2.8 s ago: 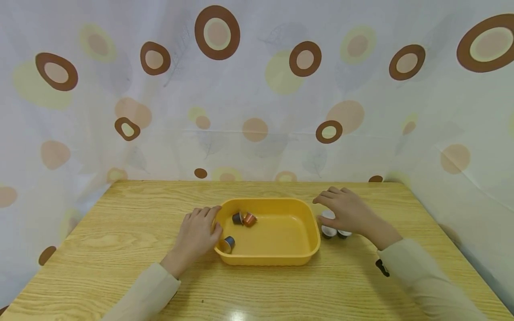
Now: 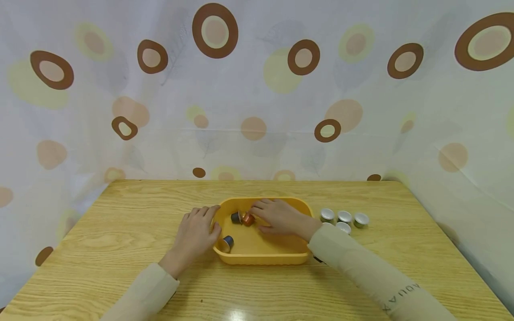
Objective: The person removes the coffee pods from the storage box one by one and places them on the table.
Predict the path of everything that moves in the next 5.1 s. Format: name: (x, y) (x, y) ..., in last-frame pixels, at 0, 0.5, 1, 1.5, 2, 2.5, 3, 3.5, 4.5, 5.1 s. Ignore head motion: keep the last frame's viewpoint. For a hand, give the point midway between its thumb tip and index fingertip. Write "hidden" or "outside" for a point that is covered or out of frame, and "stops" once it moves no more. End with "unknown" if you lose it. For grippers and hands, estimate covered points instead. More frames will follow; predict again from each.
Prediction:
copper coffee pod with striped foil lid: (248, 218) (248, 218) (248, 220) (249, 221) (252, 223) (254, 225) (255, 227) (262, 225) (282, 219) (298, 211)
right hand: (259, 218) (256, 220) (257, 220) (257, 221) (259, 221) (261, 222) (262, 224) (268, 223) (282, 217) (296, 209)

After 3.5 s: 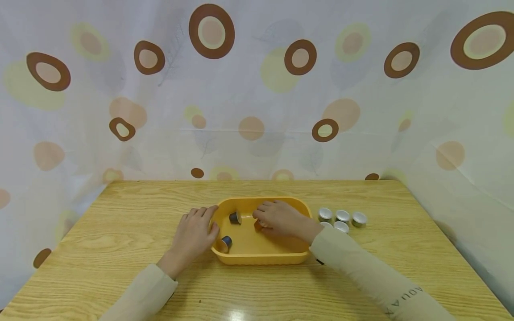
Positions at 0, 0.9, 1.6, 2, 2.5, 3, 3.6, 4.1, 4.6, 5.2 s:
copper coffee pod with striped foil lid: (260, 225) (280, 219) (296, 211) (309, 206) (325, 209) (339, 215) (352, 219) (356, 222) (357, 225) (357, 229)
right hand: (266, 223) (280, 217) (294, 209) (307, 205) (321, 209) (334, 213) (346, 217) (352, 221) (354, 223) (354, 227)

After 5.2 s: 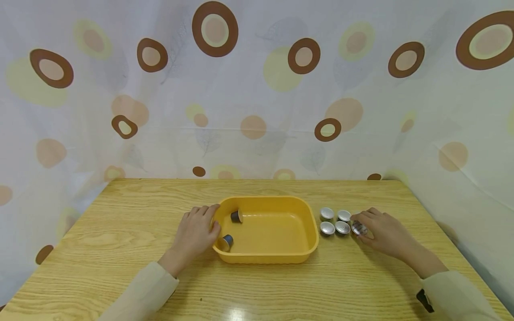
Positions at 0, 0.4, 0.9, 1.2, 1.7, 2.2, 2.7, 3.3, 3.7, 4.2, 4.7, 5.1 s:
right hand: (356, 227) (355, 228) (355, 228) (356, 228) (354, 227) (346, 219) (329, 213) (310, 210) (299, 214) (283, 220) (268, 226) (257, 229)

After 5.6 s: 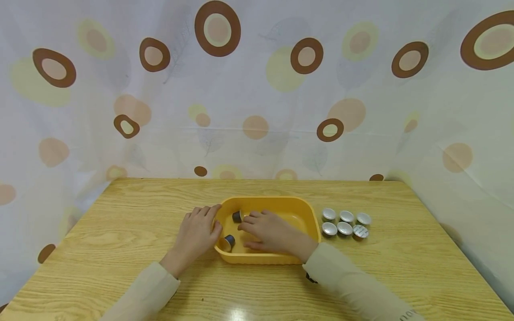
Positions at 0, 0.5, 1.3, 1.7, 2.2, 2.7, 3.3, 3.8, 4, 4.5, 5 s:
blue coffee pod: (228, 243) (228, 243) (228, 243) (228, 243) (228, 243) (229, 243) (230, 244) (232, 245) (233, 246) (235, 246) (241, 242)
right hand: (248, 234) (243, 235) (238, 240) (237, 240) (236, 243) (235, 243) (236, 242) (239, 242) (241, 241) (241, 241) (246, 240)

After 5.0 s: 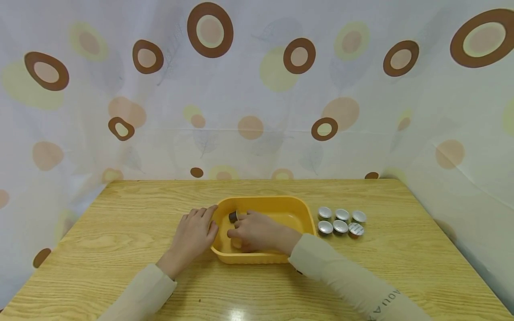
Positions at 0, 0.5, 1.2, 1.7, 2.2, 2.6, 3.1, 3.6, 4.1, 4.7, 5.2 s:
blue coffee pod: (238, 243) (247, 236) (262, 228) (274, 223) (288, 215) (300, 209) (315, 206) (327, 213) (329, 224) (330, 231) (329, 237)
right hand: (243, 240) (251, 236) (265, 227) (276, 222) (290, 213) (301, 208) (317, 206) (326, 211) (329, 223) (329, 228) (329, 234)

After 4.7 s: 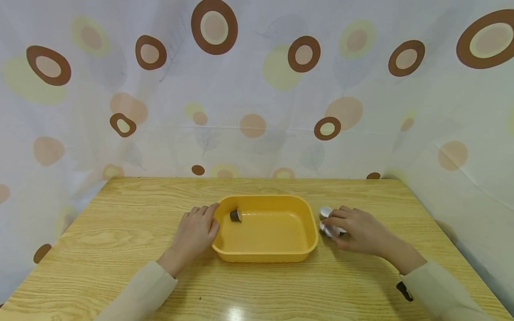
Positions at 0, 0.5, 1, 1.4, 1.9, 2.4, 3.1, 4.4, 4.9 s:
blue coffee pod: (332, 231) (331, 237) (330, 243) stops
right hand: (331, 228) (330, 234) (329, 241) (329, 243) (330, 241) (331, 241) (328, 235) (298, 214) (284, 214)

